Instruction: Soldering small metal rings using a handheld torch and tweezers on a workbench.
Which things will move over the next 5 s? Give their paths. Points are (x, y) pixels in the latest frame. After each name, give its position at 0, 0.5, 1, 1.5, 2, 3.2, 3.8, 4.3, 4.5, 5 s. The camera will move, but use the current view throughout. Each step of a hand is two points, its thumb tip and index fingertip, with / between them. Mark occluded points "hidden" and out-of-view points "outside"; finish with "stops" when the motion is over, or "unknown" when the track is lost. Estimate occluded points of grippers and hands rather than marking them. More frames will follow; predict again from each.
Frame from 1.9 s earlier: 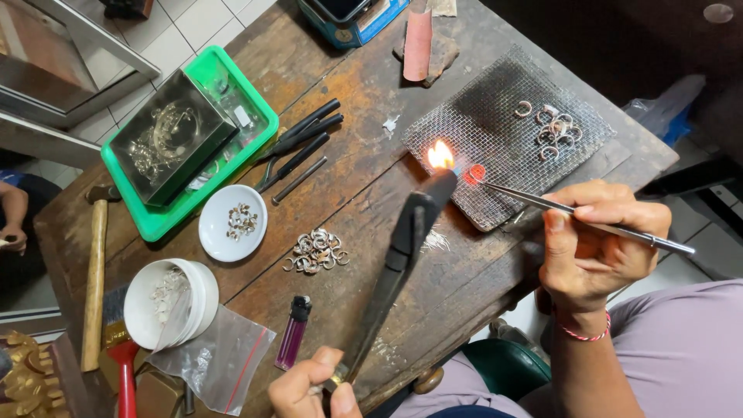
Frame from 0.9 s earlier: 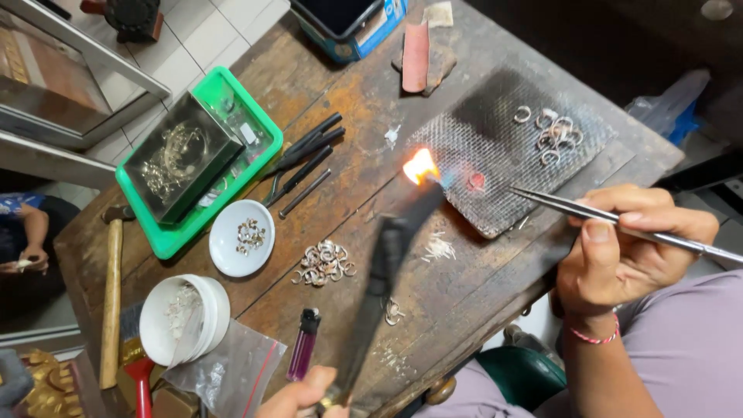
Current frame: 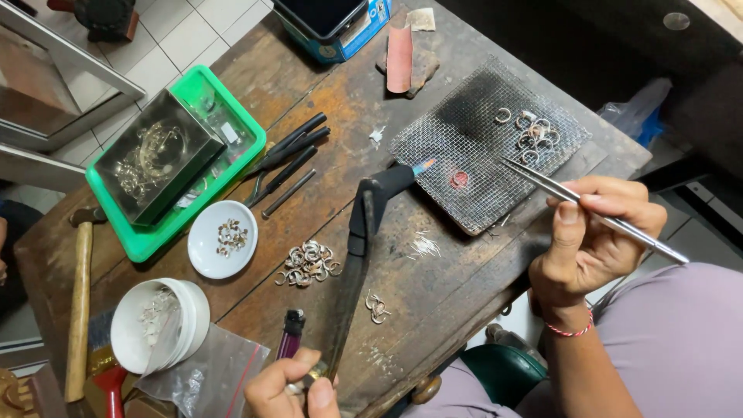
black handheld gas torch: (353, 276) (370, 281) (350, 293) (366, 285) (397, 290) (406, 294) (393, 286) (404, 287) (409, 289) (410, 291)
long metal tweezers: (594, 210) (595, 213) (588, 204) (587, 203) (582, 214) (571, 215) stops
left hand: (319, 383)/(297, 368) (333, 388)/(318, 364) (315, 410)/(306, 371) (328, 399)/(319, 370) (347, 396)/(336, 367) (349, 401)/(337, 380) (339, 401)/(329, 384) (350, 393)/(337, 376) stops
right hand: (575, 202)/(595, 208) (578, 200)/(593, 203) (584, 204)/(604, 199) (587, 202)/(626, 199) (561, 211)/(608, 210) (544, 209)/(585, 214) stops

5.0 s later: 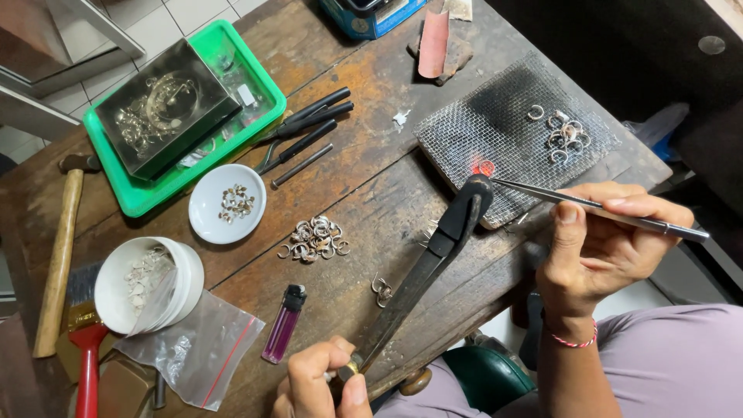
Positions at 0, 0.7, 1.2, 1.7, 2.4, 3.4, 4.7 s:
black handheld gas torch: (420, 276) (422, 274) (362, 262) (385, 260) (416, 262) (395, 259) (381, 263)
long metal tweezers: (601, 208) (598, 207) (604, 212) (511, 276) (513, 271) (560, 178) (587, 195)
left hand: (354, 374)/(338, 356) (350, 373)/(339, 356) (325, 382)/(319, 372) (335, 380)/(317, 351) (345, 379)/(330, 351) (337, 372)/(318, 353) (327, 373)/(316, 337)
right hand: (575, 200)/(617, 209) (574, 199)/(617, 209) (582, 203)/(625, 216) (489, 272)/(521, 277) (486, 268)/(525, 274) (609, 273)/(590, 202) (563, 190)/(601, 196)

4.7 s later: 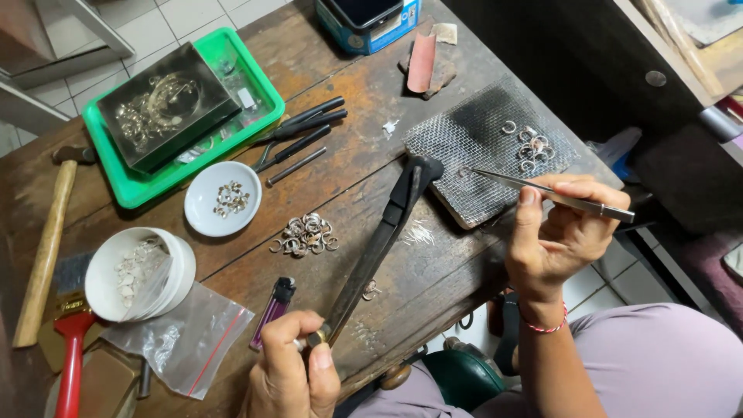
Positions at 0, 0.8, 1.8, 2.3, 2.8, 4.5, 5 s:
black handheld gas torch: (374, 253) (367, 247) (362, 242) (350, 242) (339, 243) hidden hidden
long metal tweezers: (553, 193) (609, 158) (739, 43) (681, 87) (634, 123) (580, 178) (580, 178)
purple disposable lighter: (273, 312) (273, 312) (273, 312) (273, 312) (273, 312) (354, 354) (580, 286)
small silver ring: (464, 173) (523, 129) hidden hidden hidden hidden hidden
right hand: (533, 189)/(564, 193) (586, 144)/(617, 151) outside unknown

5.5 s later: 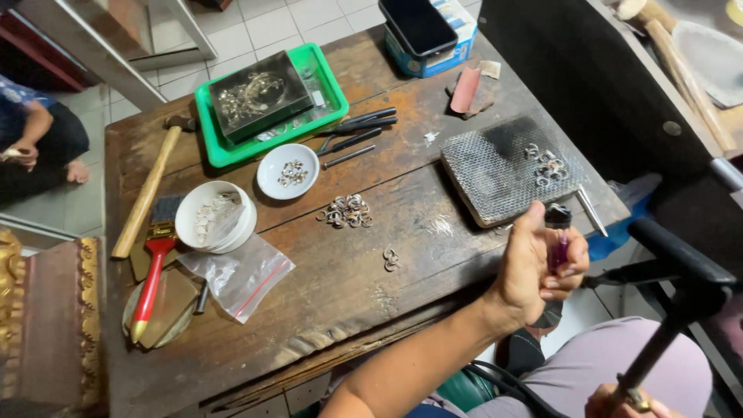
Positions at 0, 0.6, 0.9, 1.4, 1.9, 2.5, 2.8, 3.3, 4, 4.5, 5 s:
black handheld gas torch: hidden (619, 308) (648, 301) (635, 265) (619, 286) (444, 233) (410, 219) (423, 227) (418, 222) (427, 215) (425, 212)
long metal tweezers: (587, 207) (587, 207) (587, 207) (587, 207) (587, 207) (587, 207) (587, 207) (634, 235) (650, 233) (475, 283) (492, 266)
purple disposable lighter: (558, 242) (569, 244) (518, 327) (311, 269) (302, 276) stops
left hand: (539, 202)/(572, 259) (563, 210)/(571, 265) (506, 312)/(520, 339) (353, 282)/(333, 257) (539, 342)/(539, 338) (388, 318)/(383, 296) (357, 284)/(346, 263) (371, 293)/(354, 254) (352, 290)/(346, 265) (359, 285)/(354, 263) (358, 283)/(352, 262)

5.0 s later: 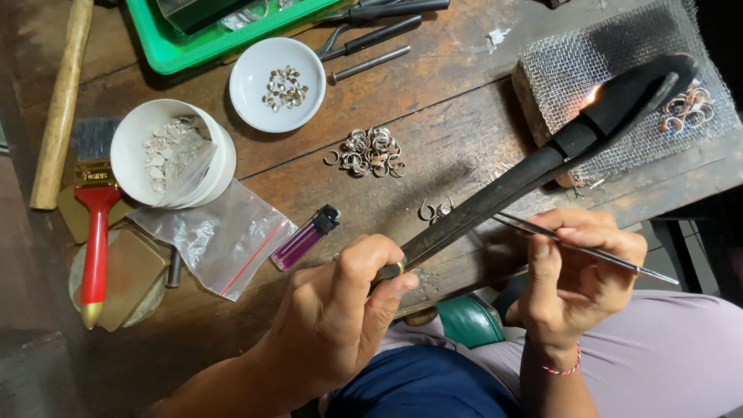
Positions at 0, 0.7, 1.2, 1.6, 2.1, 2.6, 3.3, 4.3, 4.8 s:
black handheld gas torch: (522, 180) (522, 182) (530, 185) (498, 194) (480, 189) (376, 178) (438, 193) (451, 198) (437, 200)
long metal tweezers: (584, 247) (582, 252) (576, 244) (607, 230) (734, 183) outside outside outside outside
small silver ring: hidden hidden hidden hidden (606, 115) (619, 116) (637, 111) (603, 117) (601, 124)
left hand: (402, 284)/(393, 252) (403, 284)/(395, 258) (406, 289)/(396, 259) (395, 288)/(382, 258) (390, 279)/(372, 259) (332, 283)/(316, 278) (365, 286)/(341, 265) (377, 288)/(362, 265) (371, 299)/(342, 273)
right hand: (547, 236)/(575, 241) (544, 241)/(575, 245) (533, 237)/(567, 241) (561, 229)/(598, 233) (679, 169)/(726, 186) (738, 149)/outside (722, 161)/outside (722, 171)/outside (704, 185)/(742, 203)

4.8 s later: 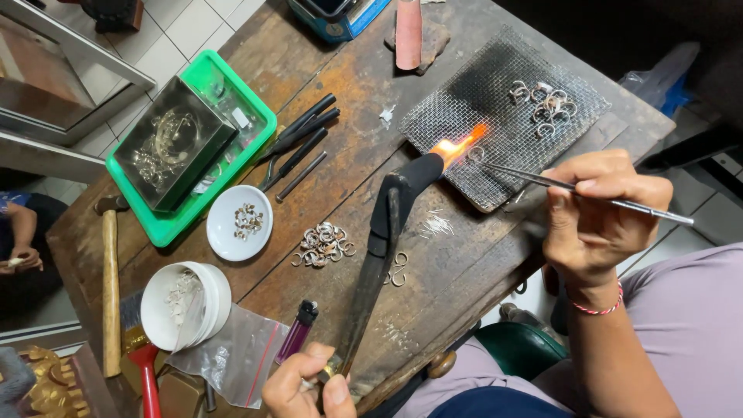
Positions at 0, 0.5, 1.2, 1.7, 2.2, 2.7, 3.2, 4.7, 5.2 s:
black handheld gas torch: (374, 267) (387, 264) (395, 262) (404, 265) (404, 262) (414, 264) (403, 262) stops
long metal tweezers: (586, 193) (618, 190) (596, 194) (592, 192) (590, 195) (587, 194) (590, 194) (595, 194) (597, 193)
left hand: (336, 376)/(311, 359) (343, 367)/(328, 350) (348, 369)/(332, 350) (354, 368)/(340, 350) (352, 370)/(337, 351) (358, 369)/(343, 352) (352, 366)/(339, 349) (360, 365)/(342, 348) (360, 364)/(343, 346)
right hand: (557, 186)/(594, 190) (591, 184)/(624, 187) (570, 189)/(599, 190) stops

